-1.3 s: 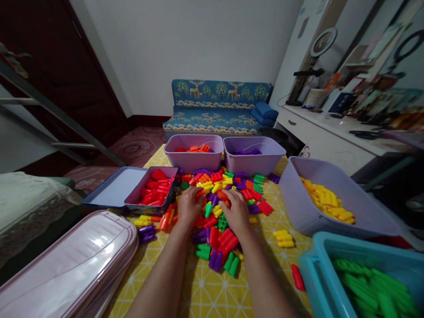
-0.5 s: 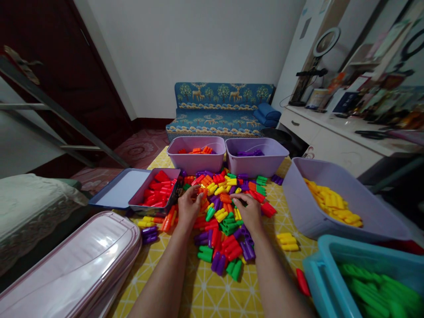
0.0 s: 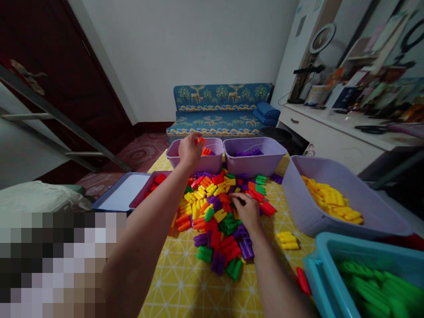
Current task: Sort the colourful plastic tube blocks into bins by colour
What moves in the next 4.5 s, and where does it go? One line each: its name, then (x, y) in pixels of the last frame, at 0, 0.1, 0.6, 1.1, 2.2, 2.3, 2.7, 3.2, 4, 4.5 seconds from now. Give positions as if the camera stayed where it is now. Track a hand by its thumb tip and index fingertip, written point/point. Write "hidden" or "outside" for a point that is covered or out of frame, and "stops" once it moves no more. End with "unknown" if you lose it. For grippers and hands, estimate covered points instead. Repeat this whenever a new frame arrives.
left hand: (201, 142)/(201, 136) (201, 147)/(202, 143) (215, 182)/(212, 172) (214, 195)/(210, 188) (206, 189)/(204, 181) (208, 192)/(208, 180) (219, 200)/(223, 191) (215, 197)/(220, 193) (213, 196)/(211, 191) (216, 199)/(216, 195)
right hand: (233, 198)/(230, 195) (234, 198)/(230, 195) (233, 198)/(229, 195) (227, 201)/(223, 194) (237, 194)/(240, 183) (236, 194)/(239, 182) (227, 202)/(223, 186) (247, 188)/(245, 184) (247, 196)/(256, 188) (225, 201)/(223, 193)

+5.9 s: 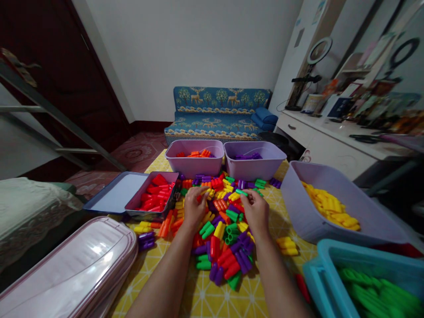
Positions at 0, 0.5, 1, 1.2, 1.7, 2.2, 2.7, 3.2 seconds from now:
yellow tube block: hidden hidden (246, 189) (271, 180) hidden hidden hidden hidden
left hand: (207, 193)/(210, 189) (204, 196)/(205, 195) (206, 205)/(211, 195) (207, 206)/(211, 195) (206, 202)/(210, 196) (202, 195)/(195, 182) (215, 202)/(216, 195) (195, 226)/(199, 207)
right hand: (242, 194)/(241, 192) (235, 202)/(230, 192) (248, 191)/(247, 191) (276, 183)/(272, 184) (249, 189)/(251, 184) (238, 199)/(240, 194) (234, 202)/(236, 195) (229, 206)/(237, 196)

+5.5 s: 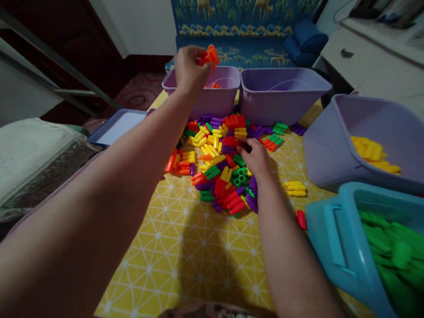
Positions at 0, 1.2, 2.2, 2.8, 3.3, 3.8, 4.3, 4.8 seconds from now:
green tube block: hidden hidden (225, 151) (223, 155) (250, 124) hidden hidden hidden
left hand: (208, 61)/(206, 74) (226, 198)/(232, 159) (212, 135)/(210, 129) (212, 135)/(211, 129) (214, 134)/(213, 130) (213, 135)/(212, 130) (213, 135)/(212, 131) (227, 143)/(225, 128)
right hand: (238, 147)/(237, 142) (243, 143)/(240, 139) (250, 139)/(253, 133) (223, 158)/(219, 155) (251, 128)/(254, 123) outside (249, 143)/(251, 138) (233, 144)/(236, 136)

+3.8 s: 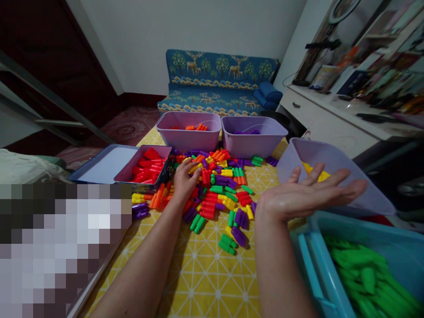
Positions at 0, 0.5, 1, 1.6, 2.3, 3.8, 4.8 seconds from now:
orange tube block: hidden hidden (225, 178) (228, 174) (214, 172) hidden hidden
green tube block: hidden hidden (214, 172) (204, 170) hidden (202, 170) (202, 169)
left hand: (200, 168)/(200, 163) (200, 168)/(200, 164) (213, 176)/(211, 164) (204, 172)/(203, 166) (215, 175)/(214, 169) (208, 174)/(206, 158) (202, 172)/(199, 167)
right hand: (345, 189)/(362, 174) (232, 175)/(234, 170) (218, 178)/(221, 170) (222, 175)/(224, 170) (218, 173)/(218, 168) (224, 176)/(222, 175) (219, 173)/(219, 171)

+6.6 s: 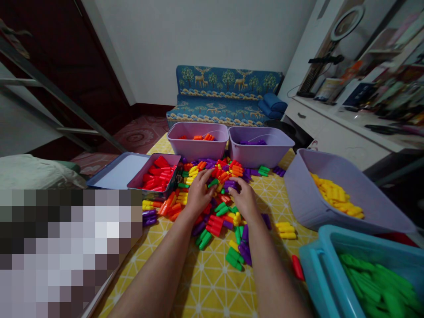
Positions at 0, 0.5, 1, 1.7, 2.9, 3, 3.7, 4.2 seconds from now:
purple tube block: (231, 185) (236, 166) hidden hidden hidden hidden hidden hidden
red tube block: (298, 268) (298, 268) (298, 268) hidden hidden hidden (263, 209) (280, 192)
left hand: (216, 185)/(216, 170) (215, 185)/(218, 179) (215, 185)/(218, 180) (216, 185)/(218, 180) (216, 185)/(218, 180) (216, 185)/(218, 180) (216, 185)/(218, 180) (203, 167)/(207, 169)
right hand: (231, 188)/(229, 178) (242, 165)/(241, 159) (245, 160)/(258, 150) (257, 169)/(259, 168) (269, 279)/(276, 247) (268, 285)/(277, 254) (222, 246)/(223, 215) (197, 211)/(195, 200)

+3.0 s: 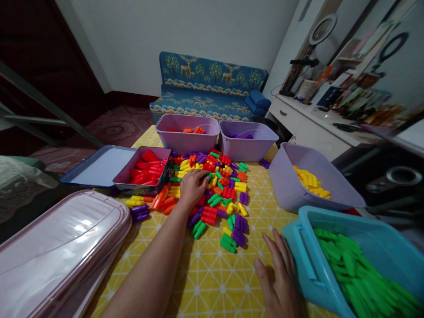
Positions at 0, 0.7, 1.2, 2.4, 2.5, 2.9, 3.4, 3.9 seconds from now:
red tube block: hidden (254, 197) (266, 182) stops
left hand: (209, 177)/(211, 173) (209, 177)/(211, 173) (196, 160)/(200, 162) (203, 183)/(206, 174) (201, 179)/(203, 176) (212, 150)/(211, 156) (318, 162)/(317, 154) (213, 161)/(214, 154)
right hand: (259, 262)/(266, 235) (216, 233)/(217, 205) (192, 203)/(189, 192) (223, 163)/(218, 166) stops

